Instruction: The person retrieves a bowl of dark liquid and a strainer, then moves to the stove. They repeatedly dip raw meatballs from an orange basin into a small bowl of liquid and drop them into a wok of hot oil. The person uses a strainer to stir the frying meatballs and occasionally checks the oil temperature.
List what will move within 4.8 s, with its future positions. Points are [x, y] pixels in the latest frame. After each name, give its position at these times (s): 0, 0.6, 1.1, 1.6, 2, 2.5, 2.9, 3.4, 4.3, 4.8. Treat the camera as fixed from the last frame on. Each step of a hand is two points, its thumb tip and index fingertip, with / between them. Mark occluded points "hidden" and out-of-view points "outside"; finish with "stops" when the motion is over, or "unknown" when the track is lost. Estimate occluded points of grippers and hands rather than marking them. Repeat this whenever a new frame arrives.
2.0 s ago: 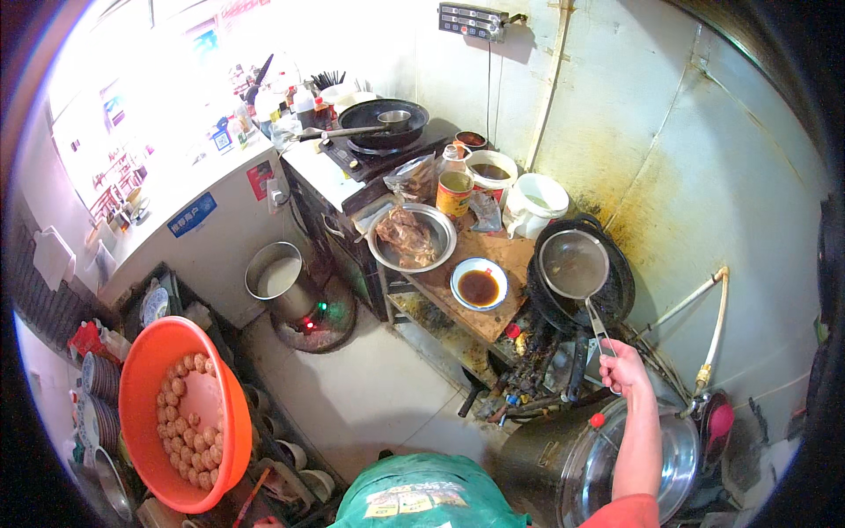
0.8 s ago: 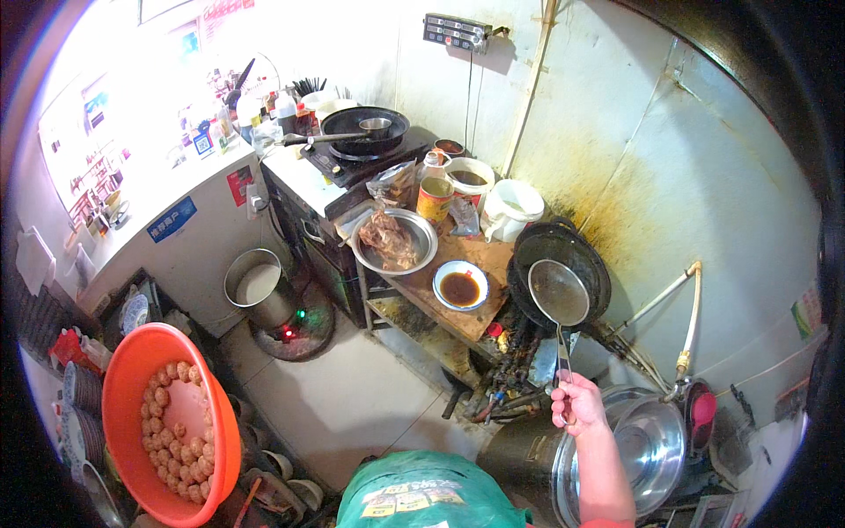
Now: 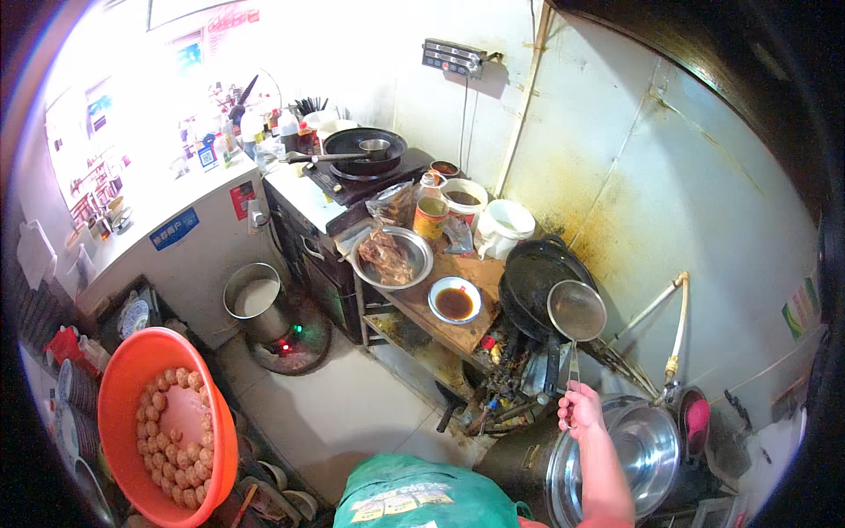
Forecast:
round fine-mesh strainer: [576, 312] [542, 306] [516, 310] [538, 293] [530, 303] [389, 439] outside outside outside [367, 436]
left hand: [258, 527]/outside outside [263, 527]/outside outside outside [271, 524]/outside [279, 518]/[288, 526] [280, 523]/[284, 524] outside outside
right hand: [568, 392]/[569, 383] [524, 391]/[527, 385] [515, 406]/[514, 395] [521, 381]/[521, 371] [514, 393]/[515, 383] [459, 480]/[453, 476] outside outside outside [426, 524]/[425, 522]

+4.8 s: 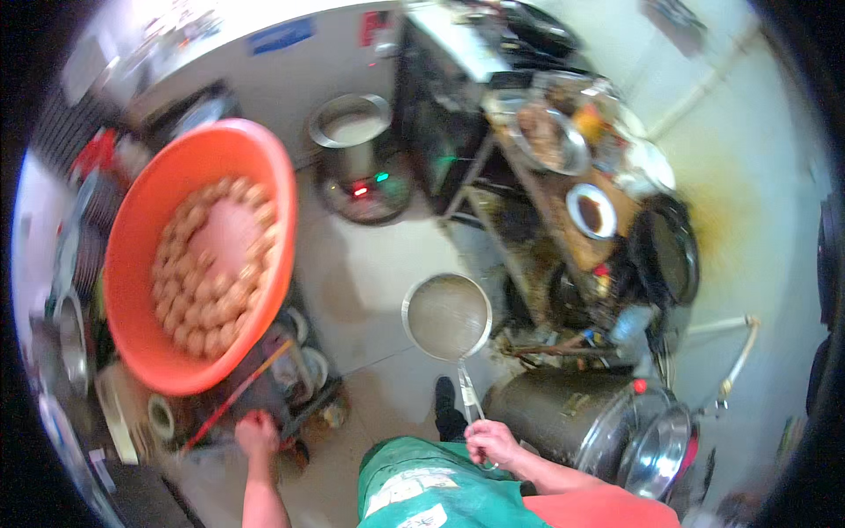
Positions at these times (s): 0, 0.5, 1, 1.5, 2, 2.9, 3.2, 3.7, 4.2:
round fine-mesh strainer: [448, 317] [664, 230] [759, 284] [759, 273] [722, 256] [685, 249] [676, 246] [687, 241] [706, 257]
left hand: [263, 412]/[262, 420] [257, 407]/[250, 417] [261, 394]/[256, 402] [280, 392]/[273, 392] [311, 396]/[305, 401] [310, 395]/[302, 393] [309, 389]/[302, 389] [297, 386]/[290, 390] [316, 390]/[312, 393]
right hand: [469, 441]/[468, 438] [599, 391]/[597, 384] [709, 380]/[702, 377] [708, 366]/[701, 359] [702, 338]/[704, 334] [679, 318]/[672, 323] [676, 315]/[668, 314] [684, 322]/[675, 319] [701, 329]/[700, 331]

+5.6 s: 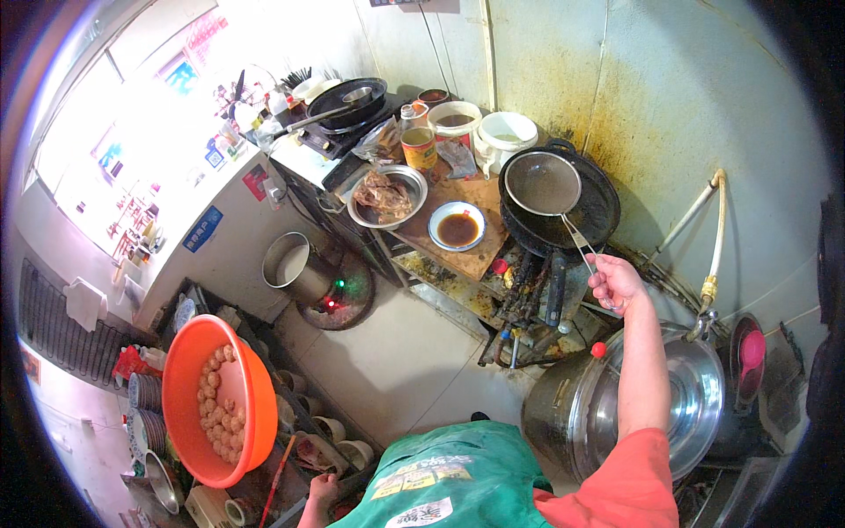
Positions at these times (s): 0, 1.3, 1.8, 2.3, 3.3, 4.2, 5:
round fine-mesh strainer: [543, 183] [542, 190] [543, 191] [603, 172] [543, 204] [541, 189] [545, 192]
left hand: [334, 475]/[339, 479] [323, 472]/[329, 481] [320, 459]/[323, 466] [320, 471]/[322, 475] [303, 480]/[307, 487] [295, 476]/[304, 486] [293, 479]/[302, 487]
right hand: [599, 257]/[589, 259] [589, 254]/[582, 257] [601, 268]/[591, 270] [643, 246]/[644, 243] [594, 265]/[588, 268] [583, 260]/[575, 261] [577, 267]/[569, 269]

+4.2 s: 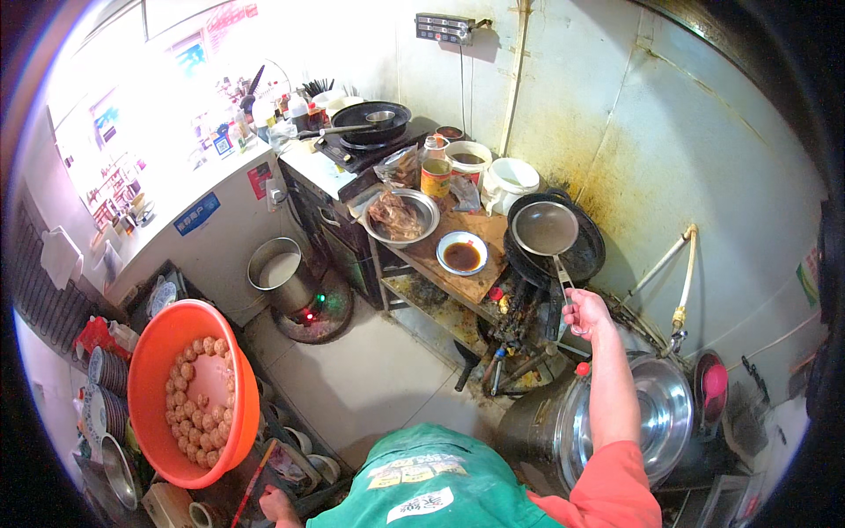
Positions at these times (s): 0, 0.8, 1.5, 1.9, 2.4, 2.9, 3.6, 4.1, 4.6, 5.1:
round fine-mesh strainer: [545, 228] [549, 231] [564, 227] [542, 232] [189, 343] [189, 380] [204, 393] [349, 425] outside outside
left hand: [269, 484]/[277, 496] [267, 487]/[275, 497] [268, 489]/[275, 498] [273, 485]/[283, 498] [278, 486]/[286, 493] [279, 486]/[289, 495] [281, 490]/[289, 499] [286, 483]/[292, 488] [288, 480]/[294, 483] [287, 491]/[291, 497]
right hand: [575, 290]/[567, 291] [570, 295]/[562, 297] [547, 303]/[546, 300] [538, 310]/[535, 298] [304, 415]/[294, 403] [285, 435]/[281, 428] [303, 447]/[294, 439] [435, 480]/[426, 466] outside outside

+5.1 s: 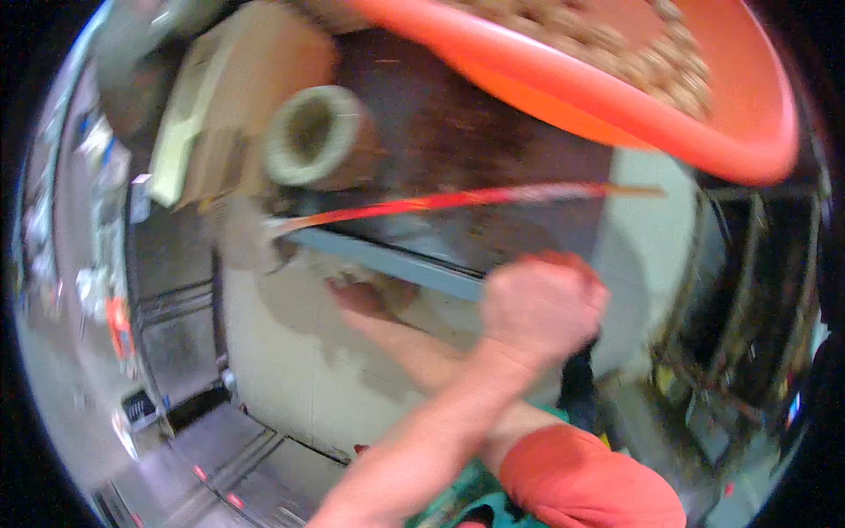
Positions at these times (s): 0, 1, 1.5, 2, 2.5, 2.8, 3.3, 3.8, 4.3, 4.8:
round fine-mesh strainer: [459, 326] [760, 348] [752, 363] [752, 365] [753, 371] [756, 370] [754, 380] stops
wire skimmer with long steel handle: hidden hidden hidden hidden hidden hidden [750, 366] [752, 365] [762, 356] [762, 381]
left hand: [588, 280]/[569, 285] [521, 246]/[501, 254] [498, 245]/[476, 262] [499, 245]/[478, 265] [498, 246]/[476, 265] [504, 248]/[480, 265] [501, 242]/[481, 261] [477, 235]/[456, 253] [489, 240]/[467, 262] [498, 241]/[475, 261]
right hand: [359, 298]/[359, 295] [701, 391]/[700, 384] [722, 377]/[721, 371] [716, 375]/[715, 376] [727, 372]/[729, 366] [734, 369]/[738, 378] [698, 407]/[701, 409] [711, 396]/[704, 396] [694, 406]/[692, 414] [679, 435]/[673, 444]

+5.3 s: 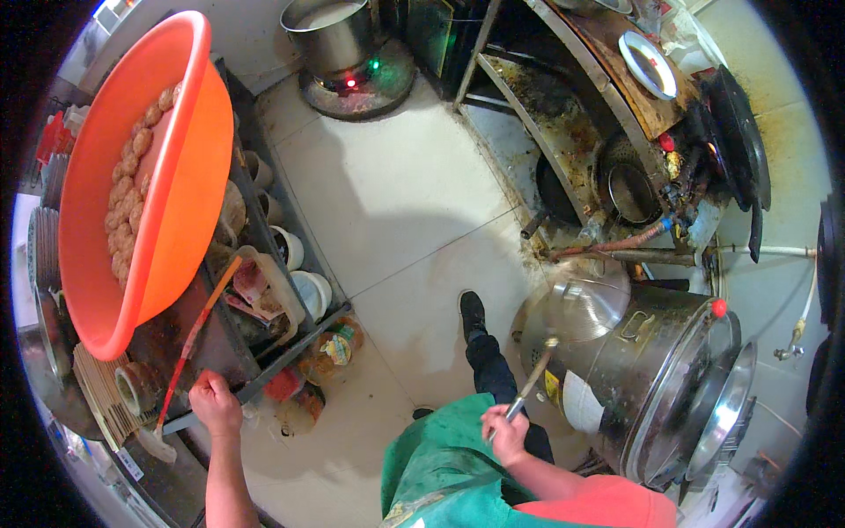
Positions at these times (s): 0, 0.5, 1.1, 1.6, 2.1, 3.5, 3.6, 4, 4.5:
wire skimmer with long steel handle: [584, 297] [620, 174] [620, 182] stops
left hand: [213, 375]/[218, 388] [213, 375]/[219, 388] [221, 373]/[228, 381] [226, 373]/[231, 380] [235, 370]/[235, 378] [132, 165]/[131, 165] [129, 172]/[130, 172] [180, 174]/[182, 146] [217, 172]/[218, 144]
right hand: [493, 413]/[492, 412] [551, 230]/[551, 242] [486, 306]/[486, 308] [472, 364]/[470, 359] [533, 352]/[535, 353] [572, 265]/[570, 258] [568, 253]/[566, 243] [610, 248]/[607, 236] [592, 201]/[589, 190]

